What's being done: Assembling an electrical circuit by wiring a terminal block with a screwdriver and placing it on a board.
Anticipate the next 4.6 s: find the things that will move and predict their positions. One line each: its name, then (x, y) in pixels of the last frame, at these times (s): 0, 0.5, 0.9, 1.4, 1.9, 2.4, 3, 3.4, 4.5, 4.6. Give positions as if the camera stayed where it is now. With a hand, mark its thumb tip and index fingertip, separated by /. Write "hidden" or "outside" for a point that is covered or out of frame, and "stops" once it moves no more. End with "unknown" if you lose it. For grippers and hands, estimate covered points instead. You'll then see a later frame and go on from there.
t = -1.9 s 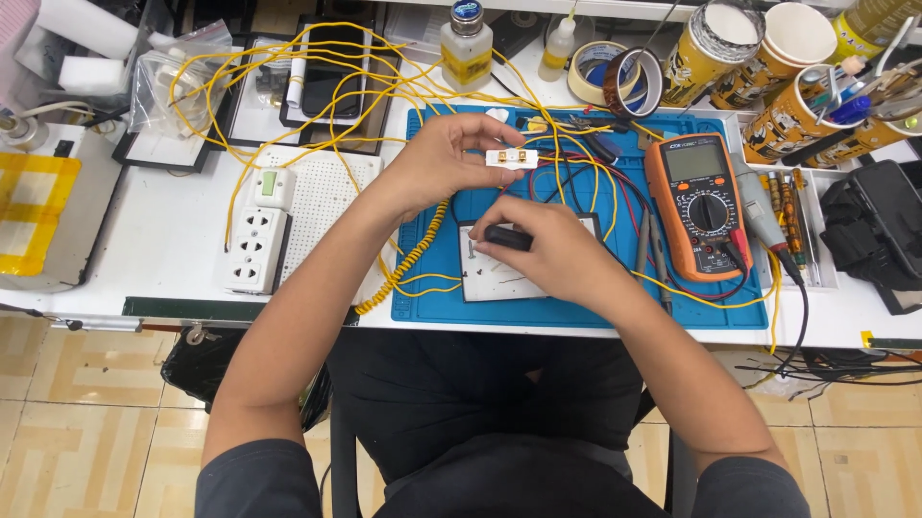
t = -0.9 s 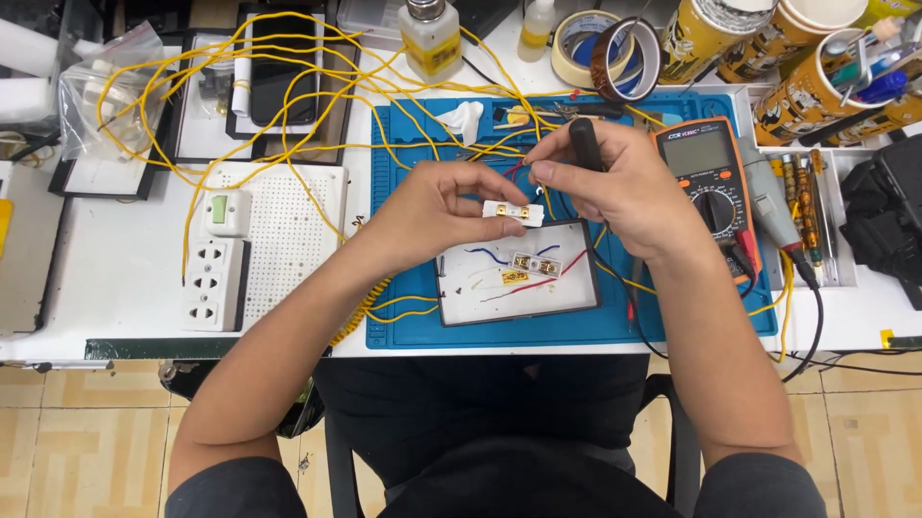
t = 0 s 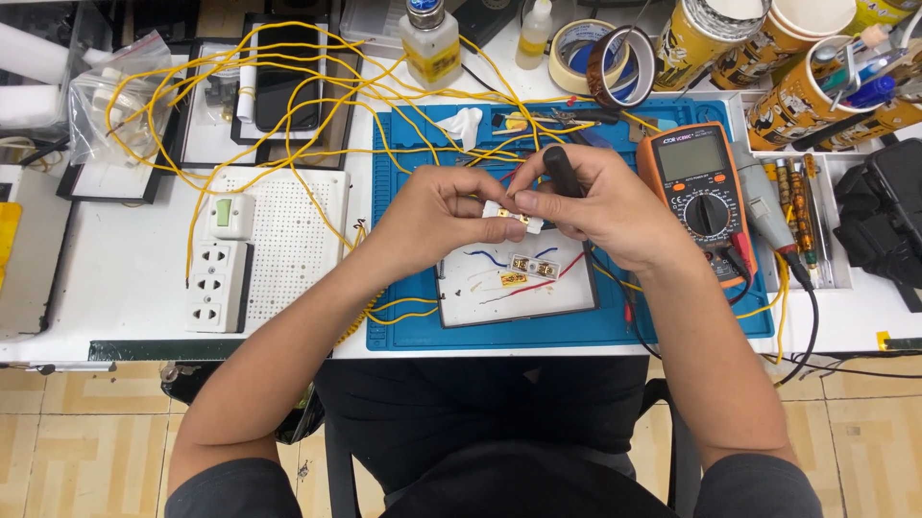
black-handled screwdriver: (562, 173) (555, 180) (556, 180) (607, 192) (585, 242) stops
right hand: (513, 202)/(510, 187) (503, 209)/(500, 168) (504, 218)/(506, 178) (551, 198)/(552, 179) (539, 244)/(535, 197) (537, 245)/(538, 208) stops

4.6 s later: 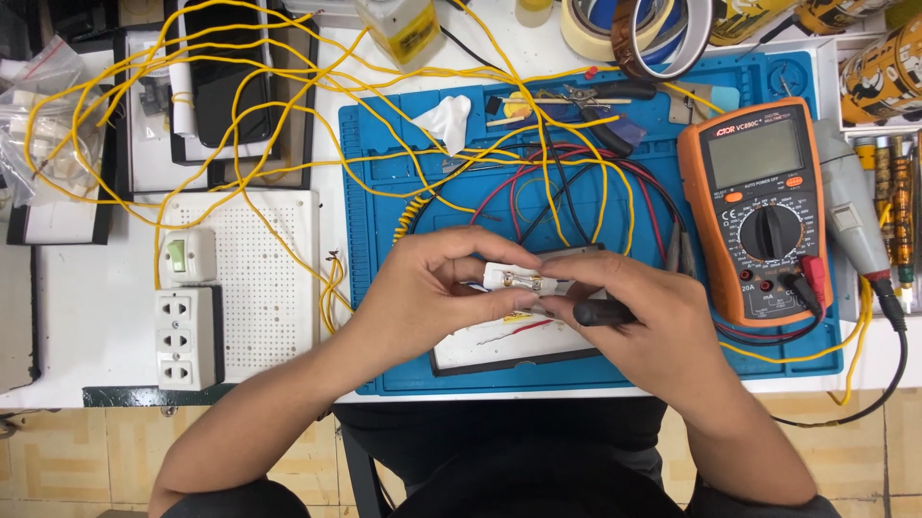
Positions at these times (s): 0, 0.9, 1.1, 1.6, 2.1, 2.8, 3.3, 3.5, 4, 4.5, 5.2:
white terminal block with brass contacts: (520, 281) (497, 256) (491, 250) (496, 239) (492, 245) (492, 249) (500, 259) (504, 275) (504, 280) (497, 275) (499, 267)
black-handled screwdriver: (602, 312) (586, 379) (476, 367) (452, 348) (516, 371) (660, 261) (610, 255) (597, 267) (594, 270) (584, 295) (582, 277)
small metal fuse link: (523, 281) (498, 255) (492, 247) hidden hidden (492, 246) (499, 256) hidden hidden hidden hidden
left hand: (530, 303)/(538, 267) (511, 275)/(516, 249) (500, 272)/(501, 231) (497, 258)/(503, 219) (501, 266)/(507, 225) (502, 274)/(508, 232) (503, 281)/(510, 245) (512, 299)/(521, 260) (513, 308)/(522, 268) (511, 303)/(518, 266) (507, 297)/(515, 258)
right hand: (543, 309)/(545, 272) (518, 360)/(511, 347) (482, 362)/(463, 349) (477, 346)/(449, 331) (484, 366)/(466, 361) (571, 267)/(571, 246) (543, 255)/(535, 254) (527, 270)/(523, 262) (525, 276)/(522, 268) (519, 279)/(514, 277) (522, 277)/(522, 272)

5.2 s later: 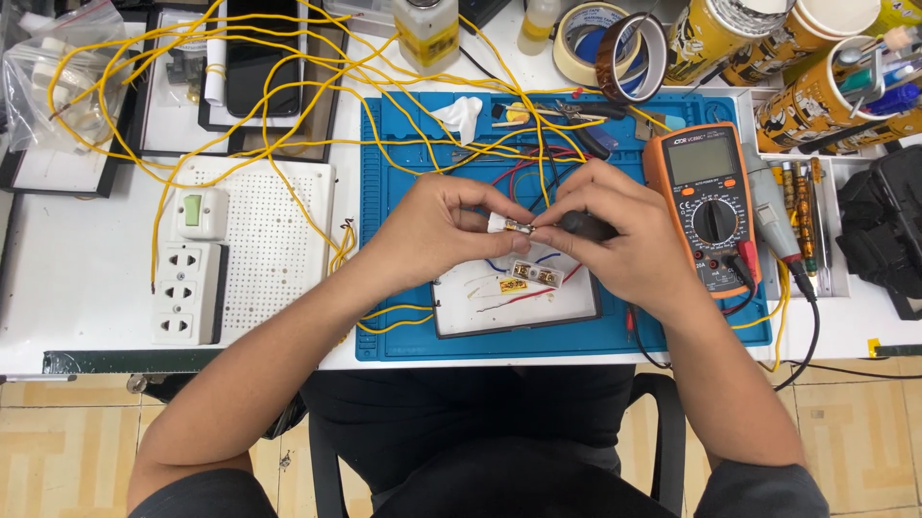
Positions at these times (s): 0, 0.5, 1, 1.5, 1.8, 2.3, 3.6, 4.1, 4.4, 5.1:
black-handled screwdriver: (588, 226) (588, 223) (599, 286) (451, 313) (448, 306) (509, 320) (602, 199) (584, 200) (580, 200) (571, 212)
small metal fuse link: hidden hidden (510, 205) (512, 206) (512, 206) (518, 216) (522, 223) hidden hidden hidden
left hand: (519, 251)/(525, 219) (520, 249)/(526, 218) (516, 227)/(522, 192) (515, 228)/(525, 189) (516, 229)/(525, 191) (521, 241)/(531, 202) (523, 245)/(518, 210) stops
right hand: (536, 229)/(539, 221) (536, 226)/(543, 217) (541, 268)/(532, 267) (454, 315)/(442, 303) (453, 308)/(438, 295) (483, 321)/(468, 320) (538, 210)/(535, 203) (527, 218)/(523, 204) (525, 219)/(520, 204) (519, 219)/(514, 205)

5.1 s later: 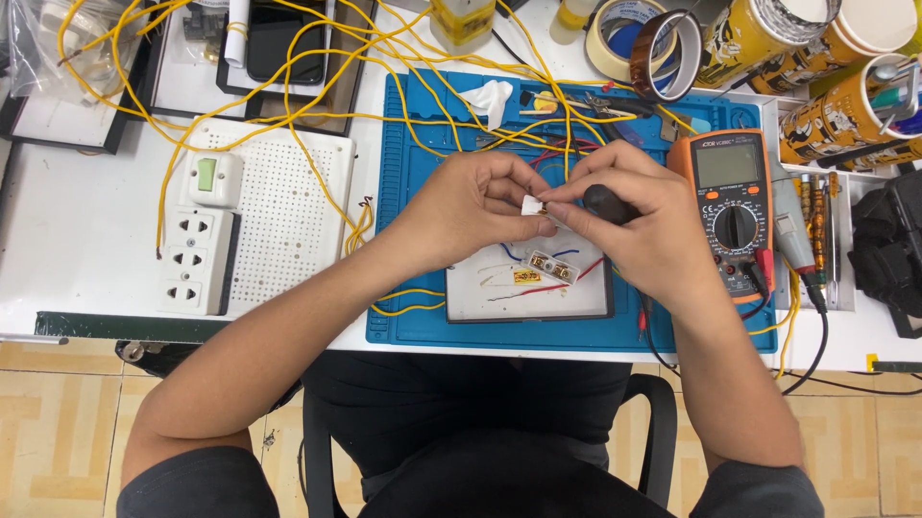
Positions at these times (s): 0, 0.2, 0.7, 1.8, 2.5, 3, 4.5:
black-handled screwdriver: (608, 204) (596, 215) (594, 214) (601, 211) (587, 213) (603, 238) (624, 242)
small metal fuse link: hidden hidden hidden hidden (539, 231) (538, 224) (567, 213)
right hand: (552, 208)/(549, 193) (552, 211)/(546, 195) (544, 215)/(557, 206) (549, 199)/(563, 186) (535, 208)/(551, 197) (535, 249)/(565, 200) (574, 224)/(580, 206)

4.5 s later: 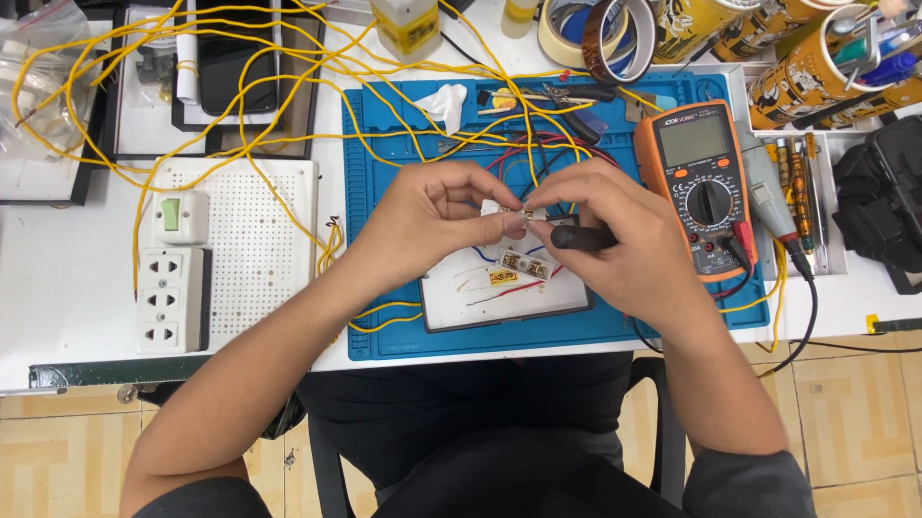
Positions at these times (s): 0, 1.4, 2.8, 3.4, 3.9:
white terminal block with brass contacts: (510, 214) (499, 185) (494, 185) (495, 189) (496, 195)
black-handled screwdriver: (582, 237) (639, 256) (549, 239) (536, 256) (630, 205)
small metal fuse link: (524, 214) (499, 185) hidden hidden hidden
left hand: (520, 227)/(519, 209) (506, 197)/(502, 185) (496, 190)/(498, 171) (493, 195)/(500, 175) (496, 202)/(501, 184)
right hand: (531, 225)/(533, 206) (628, 255)/(596, 252) (527, 252)/(509, 241) (537, 262)/(507, 256) (570, 208)/(556, 201)

